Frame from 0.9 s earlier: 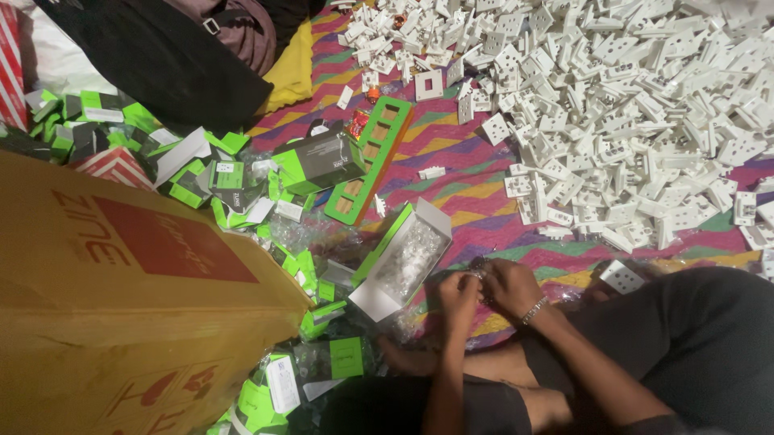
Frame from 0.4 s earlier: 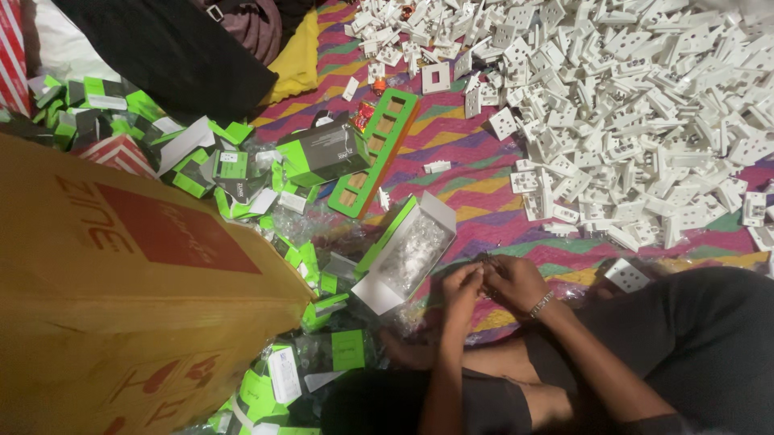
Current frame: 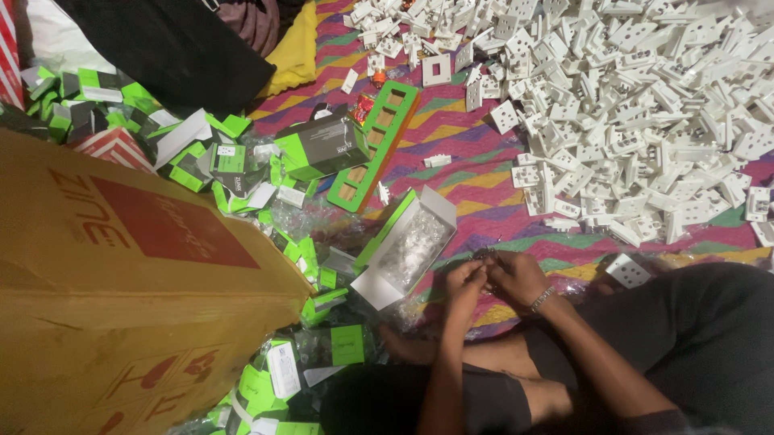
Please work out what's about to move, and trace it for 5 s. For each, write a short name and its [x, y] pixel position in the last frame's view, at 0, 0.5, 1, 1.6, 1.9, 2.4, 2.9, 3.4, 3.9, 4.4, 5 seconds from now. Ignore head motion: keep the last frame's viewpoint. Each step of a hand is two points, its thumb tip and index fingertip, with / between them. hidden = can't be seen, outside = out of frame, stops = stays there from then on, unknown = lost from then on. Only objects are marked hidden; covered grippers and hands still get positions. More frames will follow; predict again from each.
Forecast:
small clear plastic screw packet: [486, 266] [486, 265] [487, 266] [481, 270] [483, 267] [483, 268] [491, 270] [442, 271] hidden hidden hidden
small clear plastic screw packet: hidden hidden hidden hidden hidden hidden hidden hidden hidden [419, 245] [491, 290]
left hand: [486, 269]/[490, 261] [484, 266]/[486, 264] [486, 270]/[487, 264] [474, 262]/[481, 264] [478, 262]/[482, 259] [485, 264]/[486, 261] [489, 270]/[488, 263] [448, 260]/[446, 257] [434, 229]/[428, 216] [430, 233]/[431, 231] [500, 297]/[498, 291]
right hand: [489, 266]/[489, 266] [489, 265]/[490, 266] [491, 268]/[490, 265] [488, 270]/[484, 269] [489, 266]/[485, 265] [493, 270]/[487, 269] [500, 263]/[499, 261] [526, 240]/[526, 246] [518, 309]/[510, 287] [503, 290]/[503, 285] [498, 283]/[503, 290]

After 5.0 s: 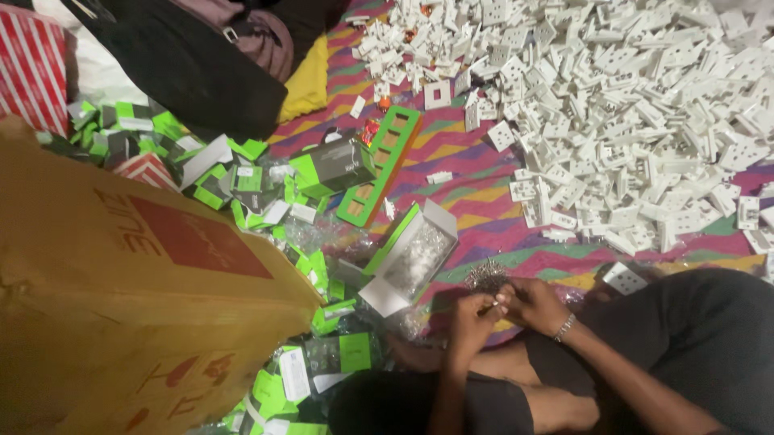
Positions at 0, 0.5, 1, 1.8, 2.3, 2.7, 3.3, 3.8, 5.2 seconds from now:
small clear plastic screw packet: [496, 302] [489, 292] [494, 298] [499, 286] [494, 294] [499, 292] [556, 359] [491, 291] hidden
left hand: [504, 308]/[502, 303] [484, 291]/[487, 294] [490, 293]/[490, 291] [498, 293]/[494, 283] [497, 292]/[497, 290] [502, 289]/[511, 295] [544, 342]/[546, 340] [491, 288]/[489, 281] [418, 270]/[417, 259]
right hand: [503, 295]/[508, 302] [504, 301]/[496, 291] [502, 303]/[497, 293] [510, 286]/[501, 276] [497, 295]/[482, 289] [502, 290]/[499, 301] [563, 235]/[553, 249] [522, 256]/[520, 268] [488, 299]/[483, 284]

